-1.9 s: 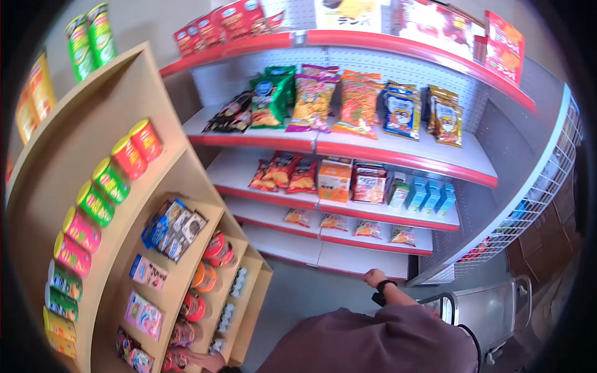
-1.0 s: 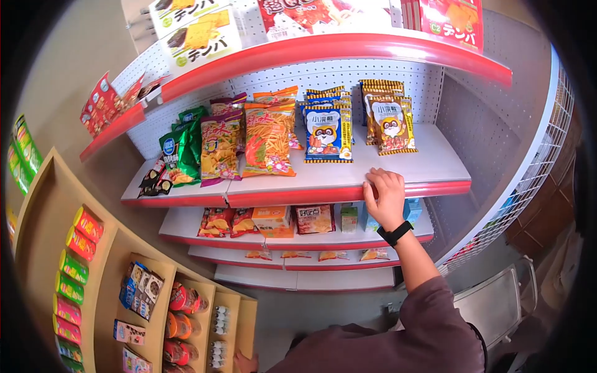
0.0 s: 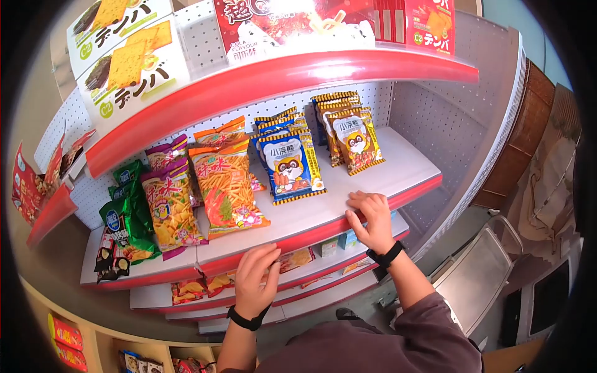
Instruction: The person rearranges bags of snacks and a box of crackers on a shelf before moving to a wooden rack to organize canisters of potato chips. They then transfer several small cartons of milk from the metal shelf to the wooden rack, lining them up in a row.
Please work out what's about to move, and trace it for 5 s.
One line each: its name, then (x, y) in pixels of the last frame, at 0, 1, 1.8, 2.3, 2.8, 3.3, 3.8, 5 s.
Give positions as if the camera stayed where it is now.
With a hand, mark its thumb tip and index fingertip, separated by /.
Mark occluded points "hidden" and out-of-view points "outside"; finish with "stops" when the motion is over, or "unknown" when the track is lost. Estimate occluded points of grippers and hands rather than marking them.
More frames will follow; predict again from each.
left hand: (277, 264)/(277, 251) (295, 244)/(292, 230) stops
right hand: (349, 213)/(352, 204) (335, 145)/(331, 113) (318, 117)/(319, 94) (303, 120)/(309, 101) (287, 143)/(286, 136) (289, 138)/(286, 113) (269, 183)/(272, 166) (268, 172)/(271, 169)

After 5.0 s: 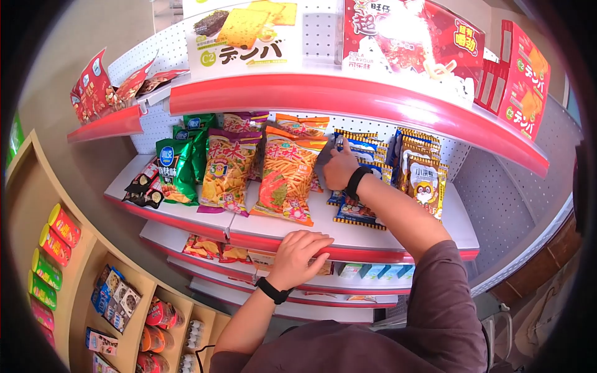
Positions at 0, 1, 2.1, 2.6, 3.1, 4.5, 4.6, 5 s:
orange snack stick bag: (288, 176) (288, 176) (288, 176) (291, 173) (290, 172) (300, 183) (309, 185) (354, 207)
right hand: (331, 178)/(334, 176) (362, 146)/(371, 135) (309, 245)/(309, 230) (310, 248)/(310, 235) (311, 248)/(311, 235) (310, 235)/(319, 200) (310, 237)/(321, 200) (332, 250)/(343, 205)

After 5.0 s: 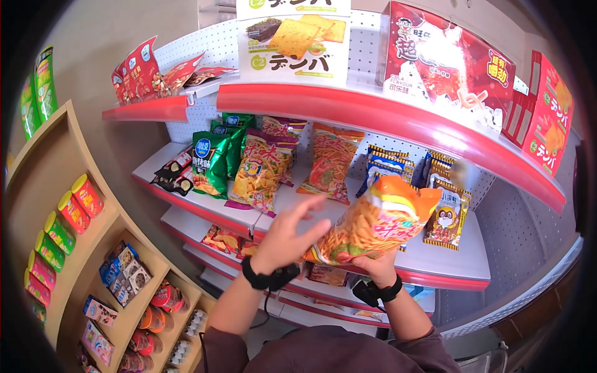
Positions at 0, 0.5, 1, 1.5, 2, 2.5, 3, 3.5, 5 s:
orange snack stick bag: (378, 222) (445, 231) (432, 233) (430, 229) (430, 229) (424, 241) (410, 272) (358, 276) (358, 280)
orange snack stick bag: (330, 163) (336, 161) (330, 194) (323, 195) stops
purple and yellow snack bag: (260, 172) (260, 172) (260, 172) (265, 168) (255, 173) (367, 276) (367, 302) (350, 326) (367, 324)
purple and yellow snack bag: (284, 131) (284, 131) (284, 131) (284, 131) (284, 131) (284, 131) (284, 131) (284, 131) (273, 180)
left hand: (328, 229)/(321, 197) (350, 189)/(327, 139) (345, 218)/(322, 169) (273, 194)/(235, 149) (266, 205)/(231, 160) (352, 317)/(325, 257) (336, 322)/(341, 285) (302, 253)/(307, 247) (282, 185)/(273, 160)
right hand: (352, 260)/(367, 219) (428, 259)/(440, 228) (412, 265)/(425, 229) (414, 262)/(423, 227) (411, 260)/(425, 228) (375, 283)/(392, 260) (374, 302)/(396, 280) (365, 307)/(383, 284) (361, 308)/(368, 286)

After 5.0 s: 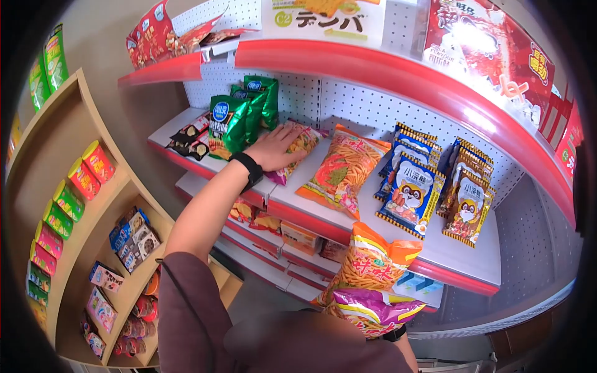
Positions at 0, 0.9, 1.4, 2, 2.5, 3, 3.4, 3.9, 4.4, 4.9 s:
orange snack stick bag: (371, 264) (328, 269) (323, 286) (344, 321) (364, 347) (346, 356) (321, 362) outside outside outside
purple and yellow snack bag: (373, 311) (314, 311) (299, 327) (322, 368) outside outside outside outside (232, 370) (245, 366)
purple and yellow snack bag: (293, 149) (279, 156) stops
left hand: (303, 155)/(295, 128) (287, 332)/(300, 303) (275, 339)/(294, 317) outside/(306, 356) outside outside outside outside outside outside/(246, 370)
right hand: (370, 295)/(380, 272) (336, 309)/(339, 272) (316, 324)/(332, 293) (336, 359)/(344, 340) outside outside outside outside outside outside

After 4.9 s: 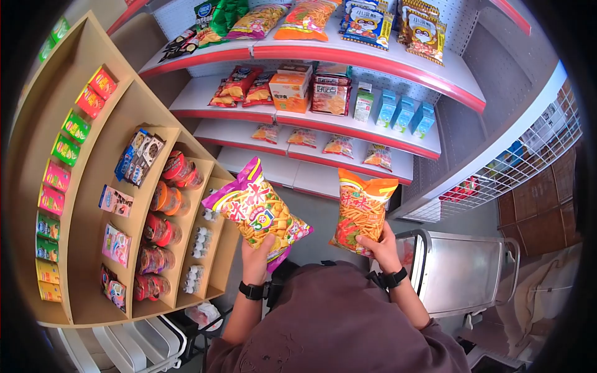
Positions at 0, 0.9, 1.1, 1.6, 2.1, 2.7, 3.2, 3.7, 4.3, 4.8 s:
orange snack stick bag: (362, 213) (350, 179) (365, 180) hidden hidden (354, 166) hidden hidden hidden hidden
purple and yellow snack bag: (258, 214) (262, 165) (272, 157) (304, 161) (304, 162) (298, 168) (298, 170) (333, 163) hidden hidden
left hand: (272, 235)/(261, 220) (269, 193)/(263, 180) (276, 189)/(270, 174) (309, 200)/(297, 189) (311, 203)/(297, 193) (306, 208)/(292, 200) (303, 207)/(289, 199) (325, 184)/(314, 185) (315, 208)/(304, 210) (308, 210)/(298, 212)
right hand: (358, 238)/(367, 222) (344, 195)/(355, 193) (358, 190)/(366, 192) (401, 173)/(409, 169) (381, 164)/(387, 160) (358, 160)/(363, 156) (360, 166)/(366, 161) (334, 191)/(337, 180) (393, 168)/(399, 166) (389, 165)/(394, 165)

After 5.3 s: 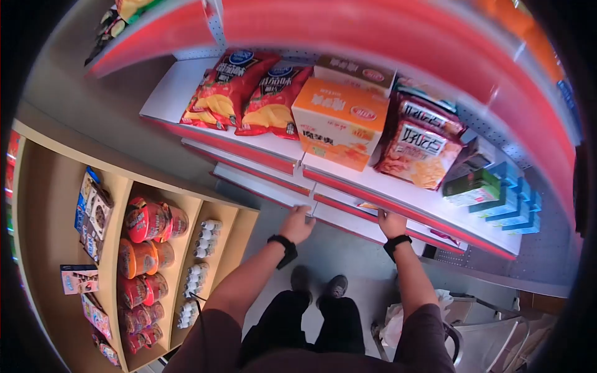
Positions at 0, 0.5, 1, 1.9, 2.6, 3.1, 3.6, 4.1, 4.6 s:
white Lonely God snack bag: hidden (268, 153) (268, 149) (259, 136) stops
white Lonely God snack bag: hidden (307, 159) (307, 159) (311, 153) (294, 148) stops
white Lonely God snack bag: hidden (346, 175) (346, 175) (346, 175) (346, 175) (342, 164) (337, 161) stops
white Lonely God snack bag: hidden (385, 192) (385, 192) (385, 192) (385, 192) (385, 192) (389, 192) (374, 170) (374, 170)
left hand: (313, 220)/(308, 208) (306, 177)/(301, 177) (285, 167)/(279, 159) (308, 147)/(296, 125) (320, 158)/(309, 135) (360, 184)/(361, 162) (391, 220)/(402, 191) (403, 223)/(421, 189) (419, 229)/(438, 199)
right hand: (378, 210)/(382, 204) (327, 208)/(328, 199) (329, 210)/(329, 200) (327, 209)/(328, 201) (327, 208)/(329, 202) (328, 208)/(330, 201) (322, 206)/(327, 193) (323, 200)/(326, 192) (327, 208)/(331, 199)

